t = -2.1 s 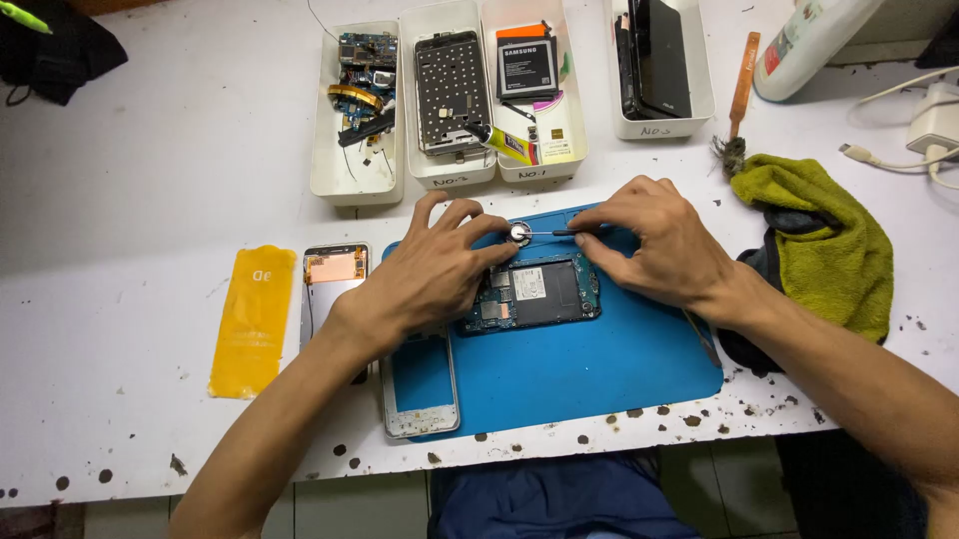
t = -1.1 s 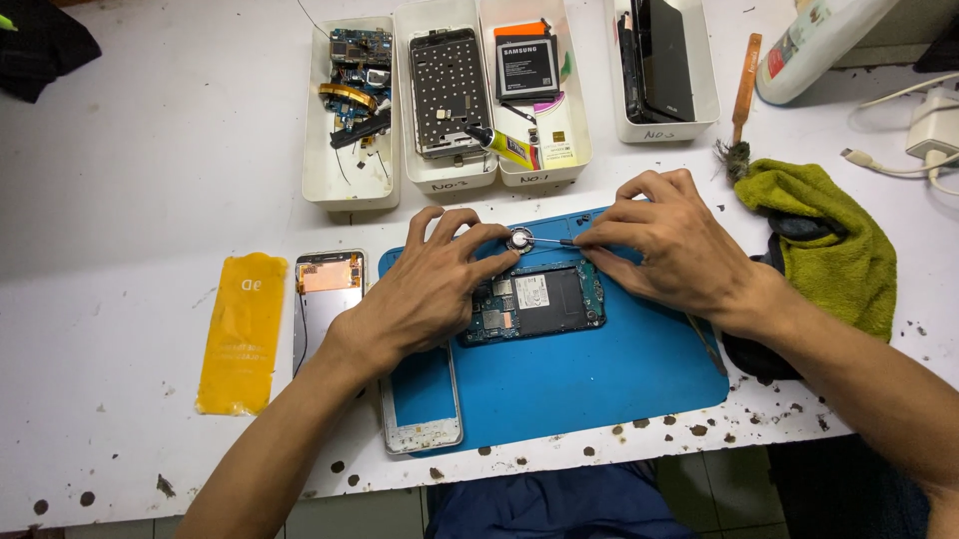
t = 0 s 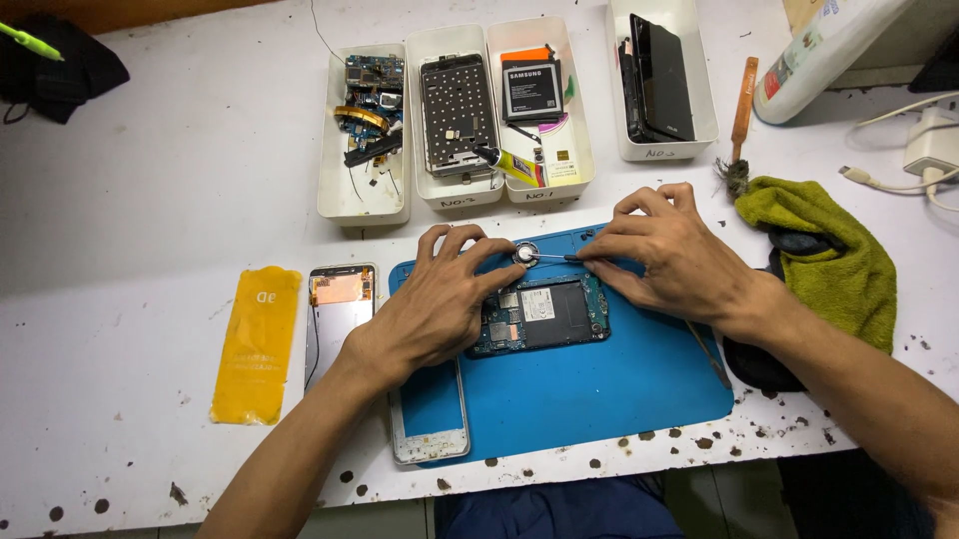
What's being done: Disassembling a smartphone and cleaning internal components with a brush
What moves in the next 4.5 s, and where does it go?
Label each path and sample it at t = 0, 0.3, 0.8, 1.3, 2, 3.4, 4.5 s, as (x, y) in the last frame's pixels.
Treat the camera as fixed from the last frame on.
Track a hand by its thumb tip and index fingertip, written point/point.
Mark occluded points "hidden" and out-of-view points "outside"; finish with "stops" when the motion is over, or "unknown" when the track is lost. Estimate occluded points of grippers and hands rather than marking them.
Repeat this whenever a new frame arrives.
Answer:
small black-handled screwdriver: (574, 258) (565, 256) (550, 255) (568, 251) (551, 252) (569, 251) (561, 254)
right hand: (591, 263)/(587, 259) (583, 259)/(578, 256) (564, 254)/(559, 252) (585, 252)/(582, 250) (567, 249)/(560, 247) (583, 249)/(581, 245) (576, 253)/(569, 250)

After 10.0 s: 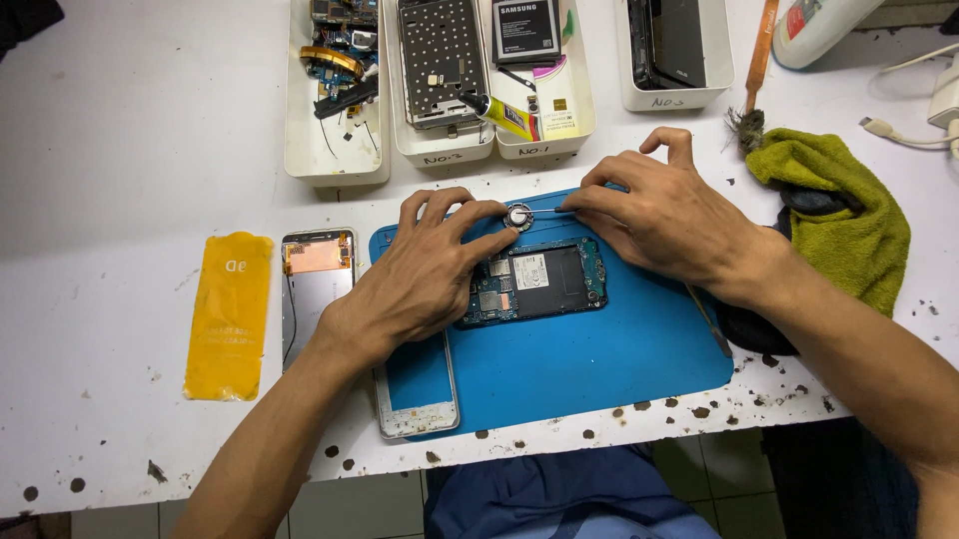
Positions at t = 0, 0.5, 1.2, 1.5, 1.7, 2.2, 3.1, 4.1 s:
small black-handled screwdriver: (563, 210) (566, 211) (551, 213) (545, 213) (562, 206) (617, 213) hidden hidden
left hand: (460, 251)/(516, 236) (460, 251)/(516, 236) (456, 251)/(515, 238) (458, 252)/(516, 237) (459, 251)/(515, 237) (464, 268)/(516, 232) (380, 296)/(383, 266) (494, 338)/(483, 247)
right hand: (582, 209)/(570, 205) (586, 214)/(571, 211) (570, 211)/(556, 208) (562, 211)/(551, 209) (576, 205)/(564, 202) (623, 208)/(599, 181) (608, 242)/(572, 205) (621, 232)/(600, 171)

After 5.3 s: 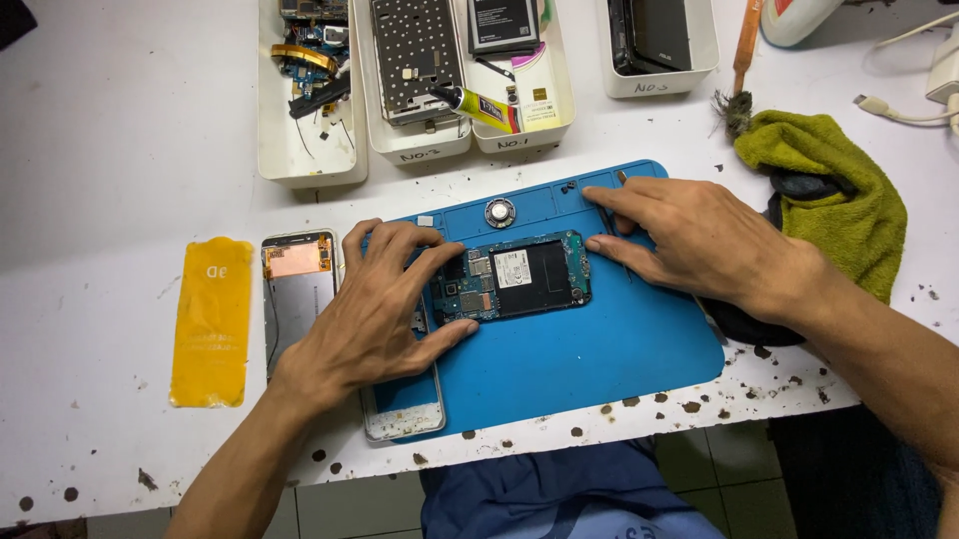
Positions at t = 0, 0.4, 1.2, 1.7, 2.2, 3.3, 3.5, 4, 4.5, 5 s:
small black-handled screwdriver: (607, 222) (617, 240) stops
long metal pry tool: (673, 262) (673, 262) (692, 182) (652, 133) (654, 145) (652, 157) (654, 156) (666, 154) (669, 166) (650, 189)
left hand: (473, 328)/(461, 249) (473, 330)/(460, 249) (397, 262)/(383, 194) (508, 332)/(496, 252) (517, 320)/(512, 246) stops
right hand: (597, 253)/(583, 191) (637, 234)/(641, 204) (689, 186)/(688, 213) (627, 171)/(627, 143) (629, 180)/(634, 139) (627, 190)/(633, 163) (629, 193)/(636, 166) (635, 192)/(650, 158) (639, 216)/(646, 175) (617, 246)/(612, 201)

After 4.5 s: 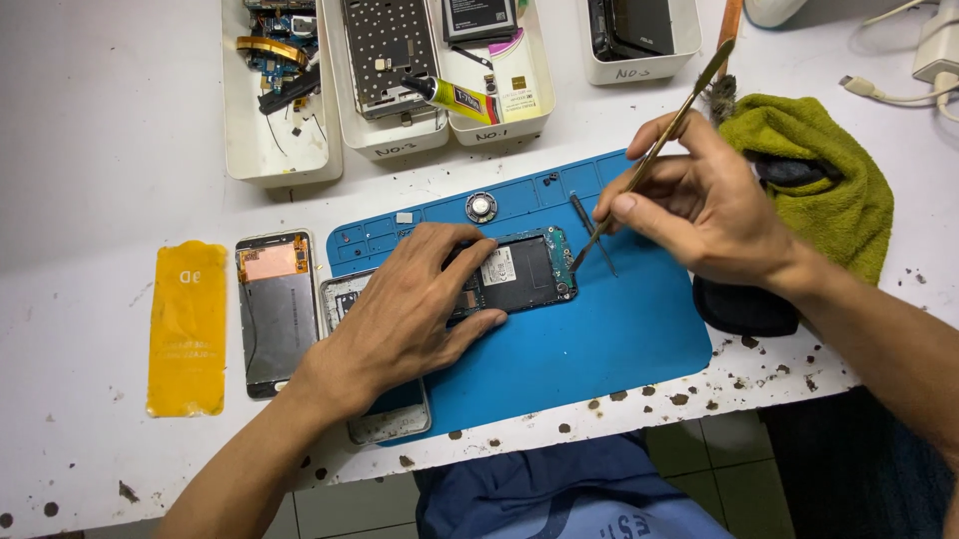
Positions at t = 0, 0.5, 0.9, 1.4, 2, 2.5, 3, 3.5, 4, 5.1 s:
long metal pry tool: (650, 156) (631, 181) (607, 182) (583, 169) (575, 165) (644, 144) (648, 124) (643, 121) (645, 116) (615, 137)
right hand: (622, 208)/(628, 166) (600, 239)/(593, 193) (584, 246)/(573, 218) (569, 210)/(565, 200) (565, 215)/(559, 207) (605, 217)/(598, 191) (609, 167)/(616, 144) (607, 169)/(610, 145) (608, 161)/(611, 138) (588, 173)/(585, 159)

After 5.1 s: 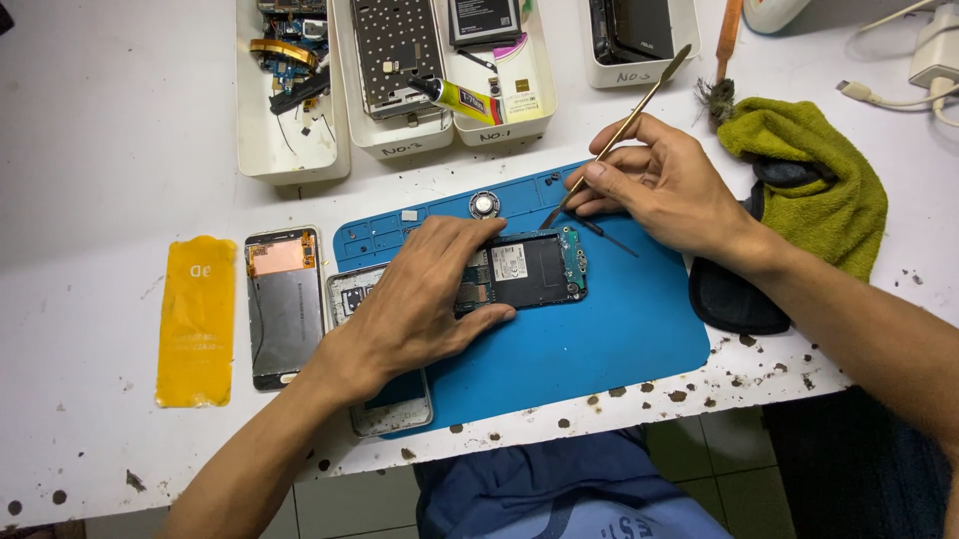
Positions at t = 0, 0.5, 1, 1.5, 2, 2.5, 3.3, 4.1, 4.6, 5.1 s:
long metal pry tool: (616, 138) (595, 148) (565, 154) (594, 132) (610, 161) (581, 238) (534, 349) (547, 341) stops
left hand: (511, 316)/(502, 223) (465, 324)/(473, 234) (470, 322)/(475, 231) (468, 322)/(472, 229) (468, 326)/(470, 230) (467, 323)/(469, 224) (462, 316)/(465, 220) (461, 318)/(467, 223) (420, 233)/(411, 225) (401, 214)/(400, 207)
right hand: (589, 173)/(586, 159) (576, 167)/(581, 154) (544, 175)/(555, 159) (574, 151)/(582, 138) (579, 196)/(581, 176) (568, 284)/(550, 263) (541, 356)/(541, 346) (563, 304)/(537, 221) (563, 305)/(540, 228) (560, 285)/(534, 216)

